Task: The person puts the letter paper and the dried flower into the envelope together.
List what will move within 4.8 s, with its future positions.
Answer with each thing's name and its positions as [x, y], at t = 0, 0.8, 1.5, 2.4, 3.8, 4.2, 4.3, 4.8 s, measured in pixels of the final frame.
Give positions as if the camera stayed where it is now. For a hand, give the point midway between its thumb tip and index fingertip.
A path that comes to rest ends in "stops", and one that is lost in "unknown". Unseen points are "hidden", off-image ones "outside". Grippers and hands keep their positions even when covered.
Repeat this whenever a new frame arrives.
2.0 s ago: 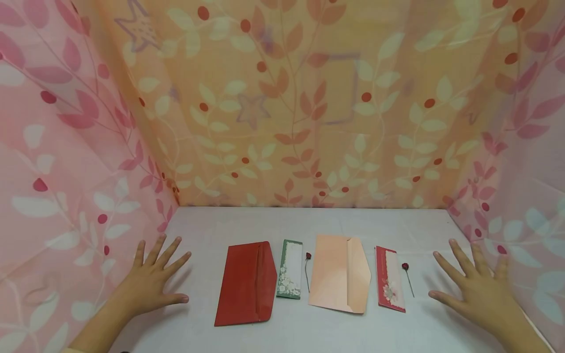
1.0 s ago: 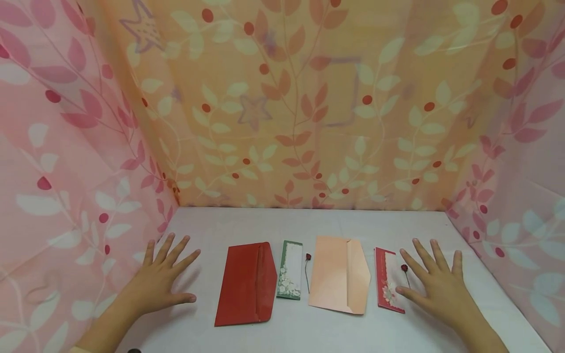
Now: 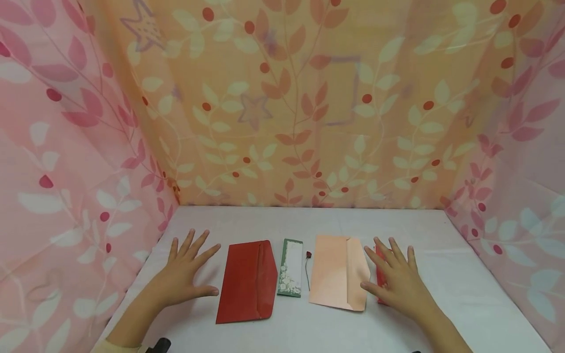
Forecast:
left hand: [217, 271] [244, 279] [256, 283] [257, 285] [260, 294] [257, 295] [255, 295] [252, 293]
right hand: [364, 268] [331, 274] [299, 280] [270, 285] [263, 297] stops

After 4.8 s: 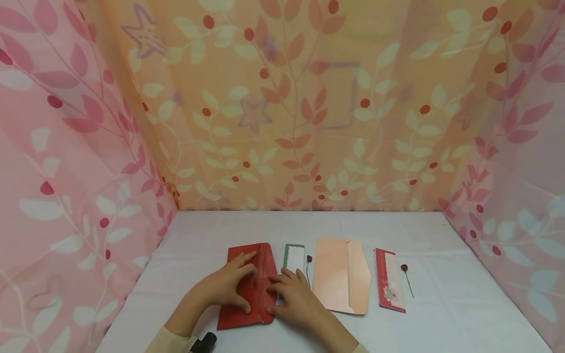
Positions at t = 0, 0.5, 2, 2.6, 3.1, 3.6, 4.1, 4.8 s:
right hand: [264, 301] [264, 301] [288, 284] [296, 284] [295, 292] [295, 294] [294, 295] [293, 288]

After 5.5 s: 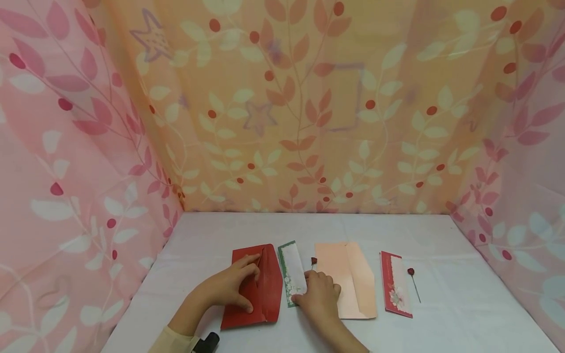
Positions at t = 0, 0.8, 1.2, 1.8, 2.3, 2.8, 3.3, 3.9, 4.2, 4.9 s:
green and white folded letter paper: [292, 274] [292, 277] [295, 270] [281, 271] [273, 277] [271, 280] [268, 281] [266, 282] stops
right hand: [297, 290] [299, 287] [304, 282] [288, 288] [280, 292] [278, 296] [275, 297] [275, 284] [272, 273] [266, 274]

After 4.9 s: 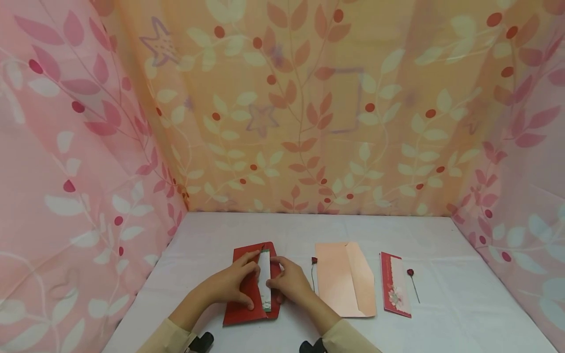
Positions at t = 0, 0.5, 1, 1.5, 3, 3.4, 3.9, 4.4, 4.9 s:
right hand: [267, 273] [262, 274] [259, 275] [258, 275] [266, 275] [274, 275] [287, 279] [293, 278] [303, 272]

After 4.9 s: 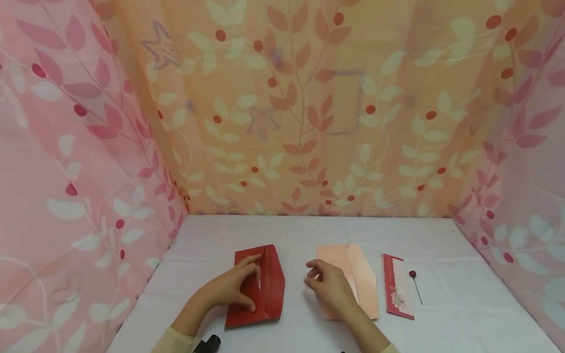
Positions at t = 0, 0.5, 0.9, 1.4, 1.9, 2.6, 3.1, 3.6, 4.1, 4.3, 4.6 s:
dried red rose with thin stem: [316, 271] [316, 271] [312, 275] [311, 275] [311, 274] [307, 274] [305, 276] [301, 274] [301, 271] [301, 262] [298, 256]
right hand: [305, 274] [311, 279] [311, 285] [314, 283] [316, 284] [314, 288] [309, 288] [314, 289] [311, 284] [309, 277] [306, 271]

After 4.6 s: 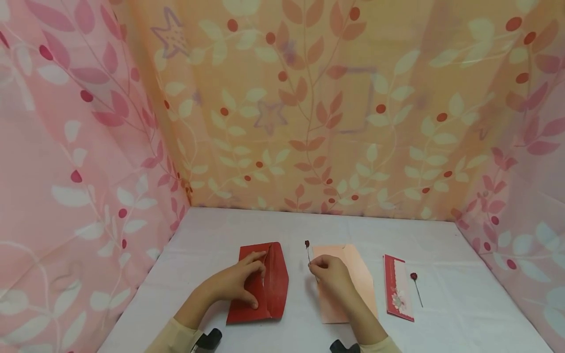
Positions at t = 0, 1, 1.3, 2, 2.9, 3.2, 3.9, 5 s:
dried red rose with thin stem: [309, 257] [284, 258] [279, 259] [269, 264] [265, 266] stops
right hand: [308, 269] [280, 269] [275, 271] [267, 275] [261, 278] [260, 279] [260, 281] [262, 283]

